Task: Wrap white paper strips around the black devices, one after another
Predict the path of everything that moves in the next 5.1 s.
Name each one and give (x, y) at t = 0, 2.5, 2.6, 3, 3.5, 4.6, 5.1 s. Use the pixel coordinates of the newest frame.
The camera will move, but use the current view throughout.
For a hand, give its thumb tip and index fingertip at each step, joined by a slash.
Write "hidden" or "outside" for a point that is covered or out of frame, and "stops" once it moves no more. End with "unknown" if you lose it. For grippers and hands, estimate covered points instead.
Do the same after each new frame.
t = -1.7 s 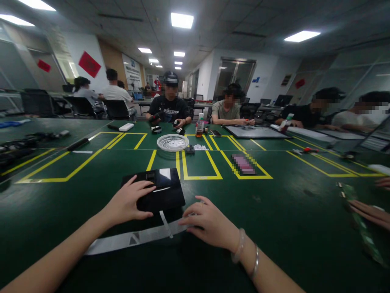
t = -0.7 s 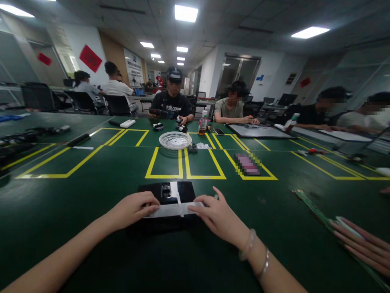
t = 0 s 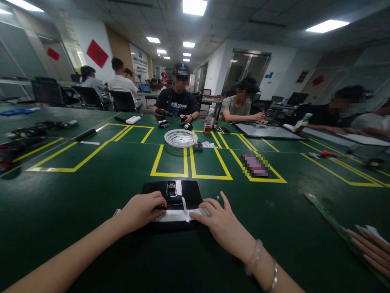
flat black device: (172, 205) (46, 180) (45, 180) (49, 183) (49, 183) (49, 183) (104, 186)
white strip with tape tab: (162, 216) (51, 183) (51, 183) (66, 173) (162, 212) (150, 221) (150, 222)
left hand: (161, 211)/(164, 209) (79, 177)/(60, 191) (74, 176)/(53, 192) (81, 169)/(69, 170) (159, 214)/(158, 211) unknown
right hand: (211, 218)/(191, 214) (204, 220)/(197, 220) (204, 220)/(197, 220) (204, 220)/(194, 215) (201, 221)/(192, 208) (197, 233)/(189, 225) (199, 233)/(189, 226)

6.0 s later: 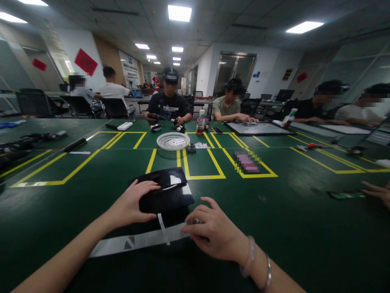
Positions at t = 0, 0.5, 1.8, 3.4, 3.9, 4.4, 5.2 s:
flat black device: (163, 192) (166, 205) (167, 202) (55, 182) (42, 189) (40, 194) (40, 194)
white strip with tape tab: (140, 241) (145, 237) (153, 215) (63, 188) (54, 194) (55, 193) (155, 209)
left hand: (152, 214)/(158, 188) (160, 216)/(166, 205) (158, 213)/(162, 200) (79, 184)/(61, 184) (74, 186)/(47, 193) (73, 189)/(61, 195) (152, 214)/(154, 205)
right hand: (192, 234)/(182, 232) (195, 228)/(182, 226) (203, 219)/(182, 208) (194, 220)/(186, 215) (194, 221)/(187, 219) (193, 223)/(186, 221) (189, 225)/(187, 217)

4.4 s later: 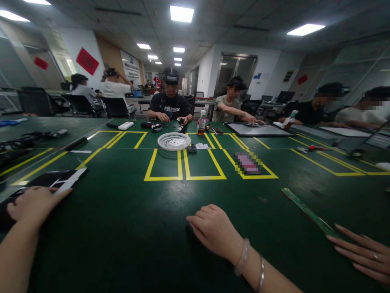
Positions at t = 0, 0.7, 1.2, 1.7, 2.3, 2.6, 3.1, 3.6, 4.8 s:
flat black device: (40, 190) (40, 190) (40, 190) (40, 190) (115, 172) (163, 199) (164, 202) stops
white strip with tape tab: (56, 191) (156, 208) (154, 219) (153, 221) (151, 229) (144, 246) (147, 235) (155, 215) (154, 215)
left hand: (74, 188)/(62, 194) (153, 213)/(155, 205) (125, 179)/(120, 174) (76, 186)/(48, 188) (125, 182)/(119, 168) (160, 222)/(167, 197) (160, 210)/(165, 206) (156, 211)/(154, 212) (161, 226)/(164, 190)
right hand: (194, 223)/(187, 221) (190, 224)/(188, 217) (190, 236)/(185, 220) (191, 238)/(183, 221) (192, 240)/(180, 226) (192, 243)/(179, 231) (192, 229)/(179, 224) (200, 216)/(184, 211) (198, 219)/(182, 205)

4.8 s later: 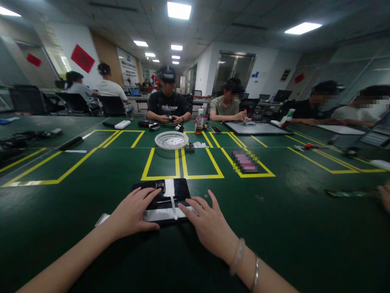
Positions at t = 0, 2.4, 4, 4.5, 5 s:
white strip with tape tab: (150, 216) (65, 185) (140, 226) stops
left hand: (158, 227)/(161, 190) (71, 179)/(63, 184) unknown
right hand: (194, 219)/(179, 205) (194, 221)/(182, 209) (187, 233)/(175, 222) (186, 235)/(174, 223) (188, 231)/(174, 223)

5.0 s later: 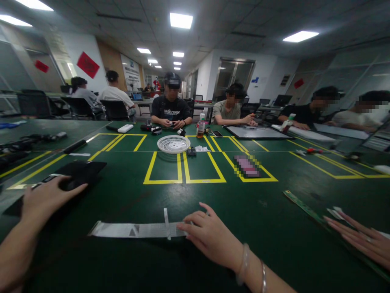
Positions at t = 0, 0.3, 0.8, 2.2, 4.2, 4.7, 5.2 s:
flat black device: hidden (151, 189) (165, 208) (167, 207) hidden (33, 192) (33, 192)
white strip with tape tab: (143, 230) (140, 239) (139, 246) (154, 218) hidden hidden (60, 187)
right hand: (191, 236)/(178, 228) (190, 245)/(175, 237) (188, 252)/(175, 241) (199, 221)/(185, 212) (196, 226)/(187, 217) stops

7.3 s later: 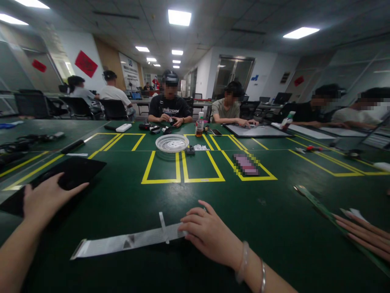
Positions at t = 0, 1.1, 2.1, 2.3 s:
flat black device: (56, 182) (165, 207) stops
white strip with tape tab: (136, 240) (150, 226) (151, 219) (151, 219)
left hand: (91, 181)/(72, 172) (156, 209)/(158, 212) (156, 217)/(158, 204) (162, 234)/(167, 197)
right hand: (189, 236)/(178, 231) (197, 223)/(180, 219) (194, 225)/(180, 216) (197, 221)/(180, 208)

